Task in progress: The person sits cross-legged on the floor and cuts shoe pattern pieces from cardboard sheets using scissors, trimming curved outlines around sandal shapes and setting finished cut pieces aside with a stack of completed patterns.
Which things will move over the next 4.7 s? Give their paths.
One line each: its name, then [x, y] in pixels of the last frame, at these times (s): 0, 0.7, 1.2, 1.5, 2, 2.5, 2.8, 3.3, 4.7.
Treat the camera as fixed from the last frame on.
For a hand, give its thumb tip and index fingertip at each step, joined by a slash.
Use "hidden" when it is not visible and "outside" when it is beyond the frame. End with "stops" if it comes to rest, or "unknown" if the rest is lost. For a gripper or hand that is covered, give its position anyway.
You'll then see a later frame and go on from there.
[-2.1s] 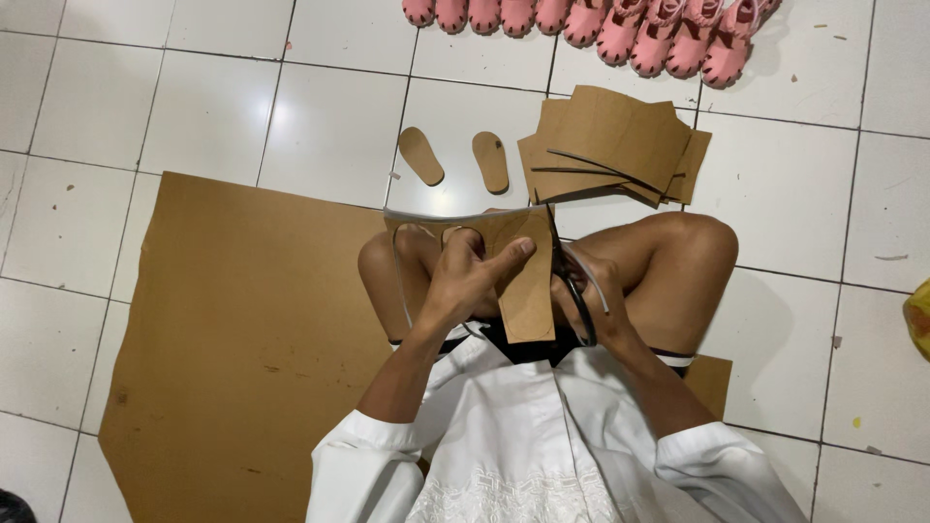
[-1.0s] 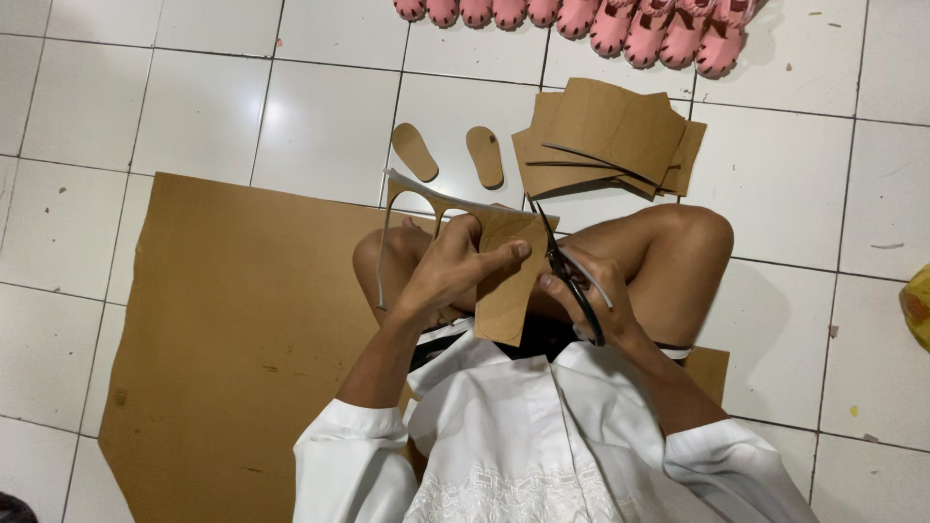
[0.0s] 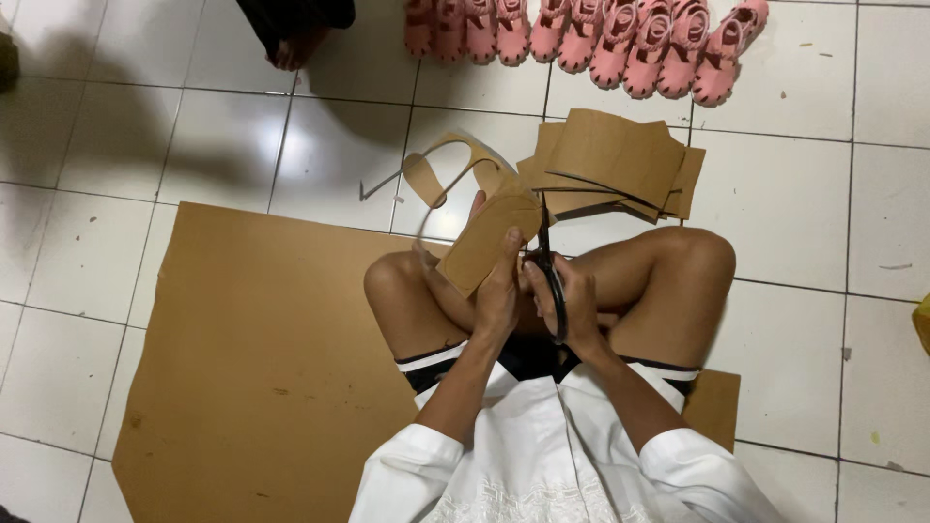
cardboard sole piece: [485, 244] [480, 251] [476, 243] [479, 236] [473, 236] [468, 240] [471, 241] [471, 240] [474, 228]
cardboard offcut frame: [477, 158] [479, 163] [487, 161] [493, 155] [495, 156] [493, 161] [506, 167] [516, 167] [531, 172]
left hand: [513, 238]/[502, 213] [504, 240]/[486, 204] [503, 239]/[494, 205] [507, 237]/[508, 227] [506, 239]/[497, 231] [506, 237]/[495, 227] [511, 244]/[504, 238] [513, 244]/[511, 241] [500, 237]/[493, 237]
right hand: [528, 265]/[529, 275] [529, 268]/[529, 270] [532, 276]/[537, 277] [525, 270]/[528, 257] [529, 274]/[529, 267] [525, 280]/[528, 274] stops

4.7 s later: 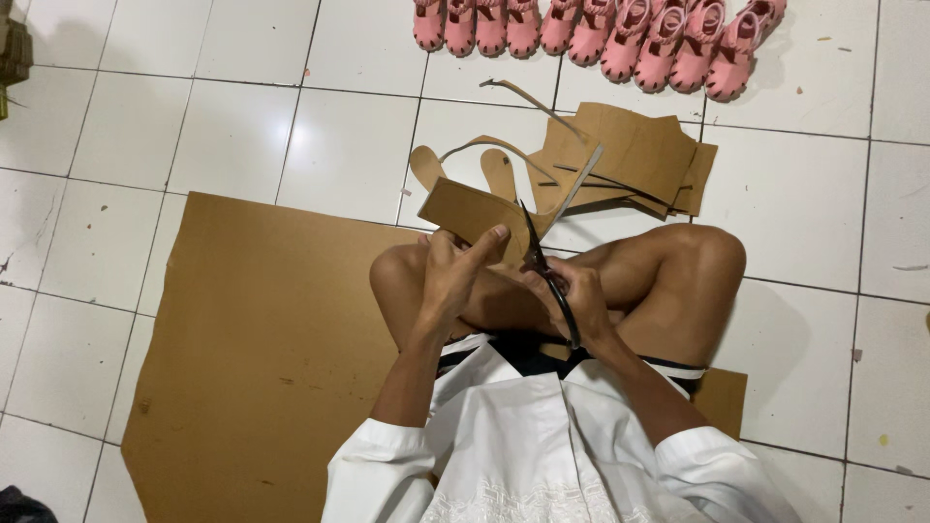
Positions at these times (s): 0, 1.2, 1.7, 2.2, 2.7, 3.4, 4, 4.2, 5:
cardboard sole piece: [475, 219] [480, 221] [483, 222] [485, 223] [490, 223] [491, 227] [497, 232] [498, 232] [509, 248]
cardboard offcut frame: [535, 163] [548, 168] [546, 178] [556, 182] [561, 189] [555, 194] [570, 195] [570, 195] [588, 236]
left hand: [501, 229]/[495, 229] [504, 236]/[499, 240] [500, 231]/[491, 226] [497, 230]/[491, 219] [504, 232]/[495, 219] [493, 225]/[487, 203] [504, 232]/[493, 200] [504, 232]/[493, 201] [506, 231]/[505, 211]
right hand: [525, 274]/[523, 273] [524, 277]/[527, 273] [526, 283]/[532, 284] [520, 276]/[530, 282] [527, 280]/[529, 273] [526, 292]/[525, 267] [527, 286]/[532, 282] [530, 285]/[539, 285] [535, 289]/[531, 259]

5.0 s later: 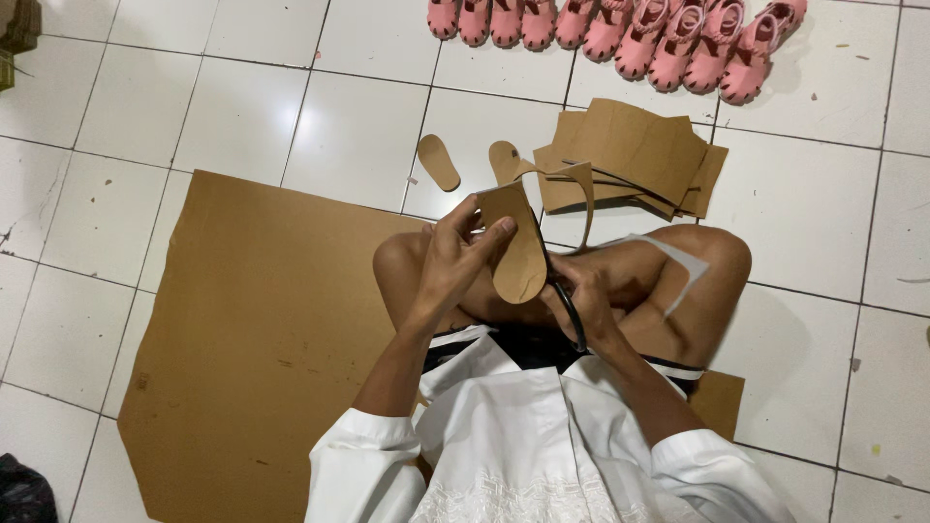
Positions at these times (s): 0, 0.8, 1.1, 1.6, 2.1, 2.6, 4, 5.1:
black scissors: [554, 279] [555, 276] [558, 276] [557, 272] [558, 270] [559, 269] [559, 271] [541, 238]
cardboard sole piece: [513, 241] [514, 239] [521, 253] [523, 253] [527, 261] [527, 264] [512, 277] [482, 232]
cardboard offcut frame: [593, 232] [573, 203] [619, 241] [616, 266] [617, 271] [619, 269] [625, 272] [598, 260]
left hand: [511, 224]/[511, 204] [504, 206]/[501, 183] [511, 223]/[511, 197] [514, 224]/[516, 198] [521, 230]/[526, 213] [524, 231]/[529, 221] [525, 245]/[526, 237] [515, 219]/[495, 186]
right hand: [537, 284]/[534, 254] [545, 284]/[536, 255] [536, 270]/[532, 243] [538, 270]/[538, 249] [539, 268]/[539, 246] [542, 265]/[541, 249] [544, 278]/[549, 264] [522, 238]/[524, 243]

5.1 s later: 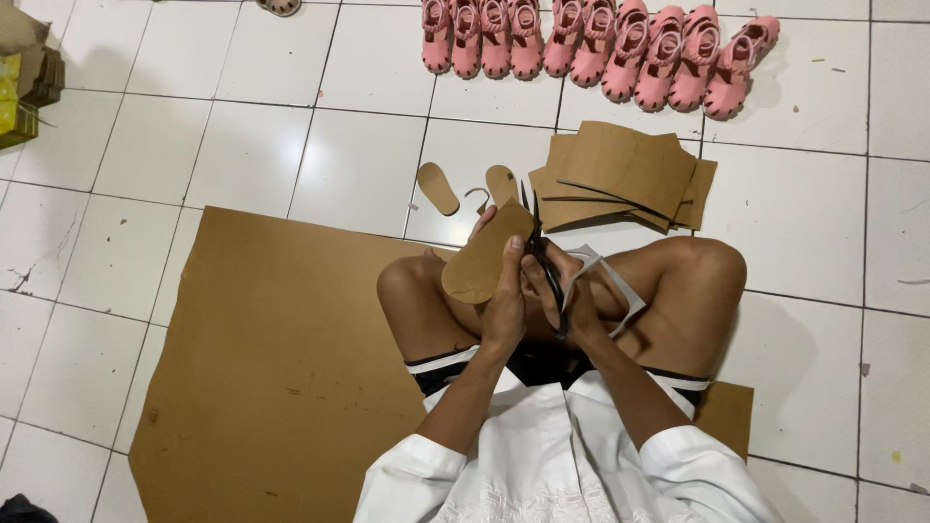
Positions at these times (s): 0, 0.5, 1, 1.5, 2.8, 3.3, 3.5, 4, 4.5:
black scissors: [542, 257] [543, 260] [548, 268] [543, 271] [545, 270] [541, 262] [544, 269] stops
cardboard sole piece: [485, 254] [481, 252] [479, 250] [474, 244] [471, 245] [475, 243] stops
cardboard offcut frame: [599, 276] [603, 282] [610, 277] [606, 291] [614, 289] [614, 285] [617, 289] [622, 290] [627, 291]
left hand: [516, 240]/[496, 210] [511, 243]/[496, 209] [510, 243]/[500, 208] [496, 233]/[488, 212] [496, 240]/[493, 216] [498, 244]/[502, 240] [498, 244]/[500, 237] stops
right hand: [524, 258]/[526, 262] [526, 265]/[526, 266] [528, 271]/[529, 264] [525, 275]/[518, 265] [525, 274]/[523, 266] [521, 265]/[518, 260] [523, 270]/[522, 269] [524, 277]/[521, 261] [528, 280]/[531, 280]

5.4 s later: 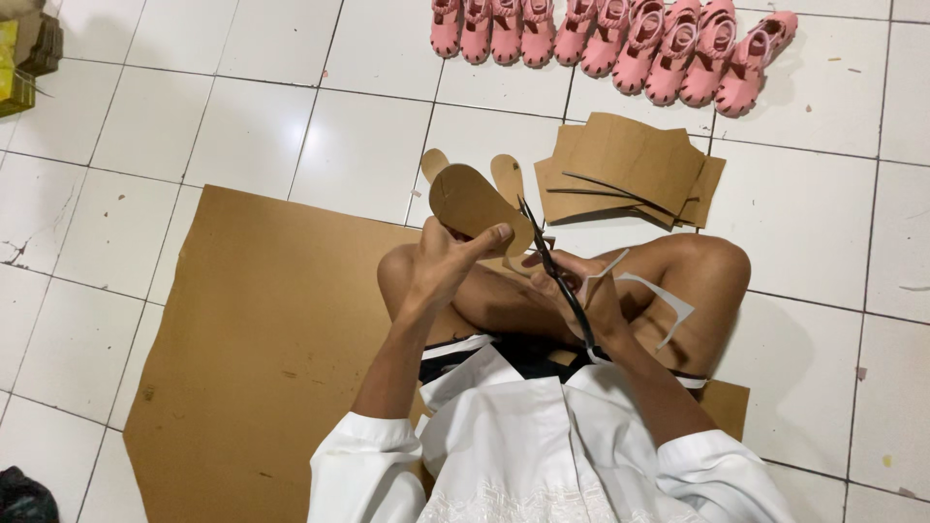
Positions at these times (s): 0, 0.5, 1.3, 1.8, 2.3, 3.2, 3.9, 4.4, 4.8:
black scissors: [554, 270] [556, 272] [561, 270] [555, 273] [556, 280] [593, 241] [566, 315] [555, 303] [620, 289]
cardboard sole piece: [480, 211] [483, 201] [472, 206] [473, 211] [473, 204] [526, 267] [445, 178] stops
cardboard offcut frame: [639, 286] [647, 285] [644, 289] [644, 289] [644, 289] [644, 289] [644, 289] [644, 289] [702, 277]
left hand: [507, 229]/[501, 221] [506, 226]/[505, 216] [498, 225]/[497, 219] [501, 231]/[496, 221] [492, 228]/[488, 214] [475, 257]/[498, 235] [430, 171]/[399, 172] [481, 223]/[468, 214] [503, 229]/[489, 217]
right hand: [531, 275]/[529, 265] [534, 276]/[537, 272] [542, 273]/[537, 256] [542, 283]/[530, 260] [540, 288]/[540, 282] [549, 257]/[563, 236] [534, 324]/[543, 307] [538, 306]/[551, 283] [617, 301]/[625, 269]

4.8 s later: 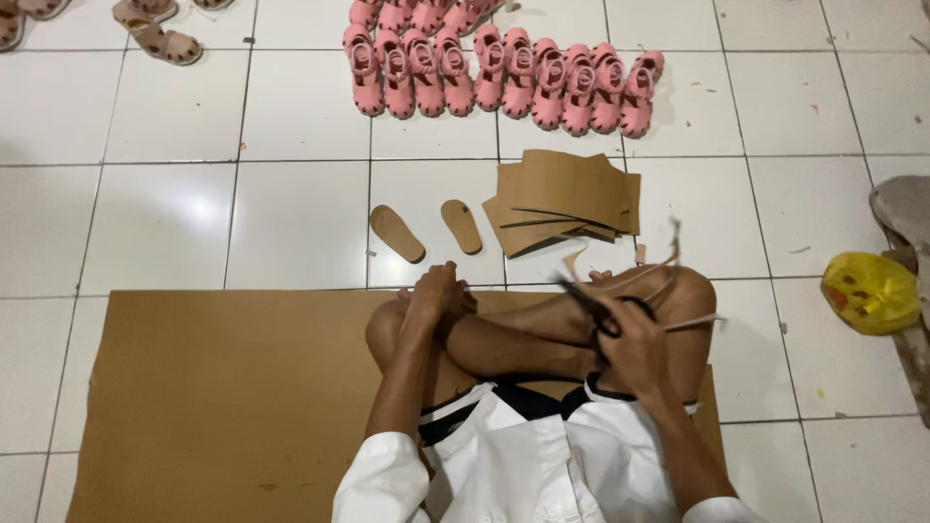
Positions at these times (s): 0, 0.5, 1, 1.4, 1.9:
black scissors: [600, 312] [687, 302] [653, 279] [646, 228] [704, 263]
cardboard offcut frame: [651, 283] [733, 243] stops
rectangular cardboard sheet: [570, 187] [562, 189] [580, 182] [557, 252] [625, 239]
left hand: [473, 277]/[456, 267] [551, 184]/[513, 180] [584, 164]/[565, 157] [552, 184]/[544, 181] [513, 192]/[514, 194]
right hand: [599, 323]/[601, 294] [668, 301]/[689, 285] [632, 278]/[647, 257] [620, 231]/[621, 207] [684, 238]/[684, 237]

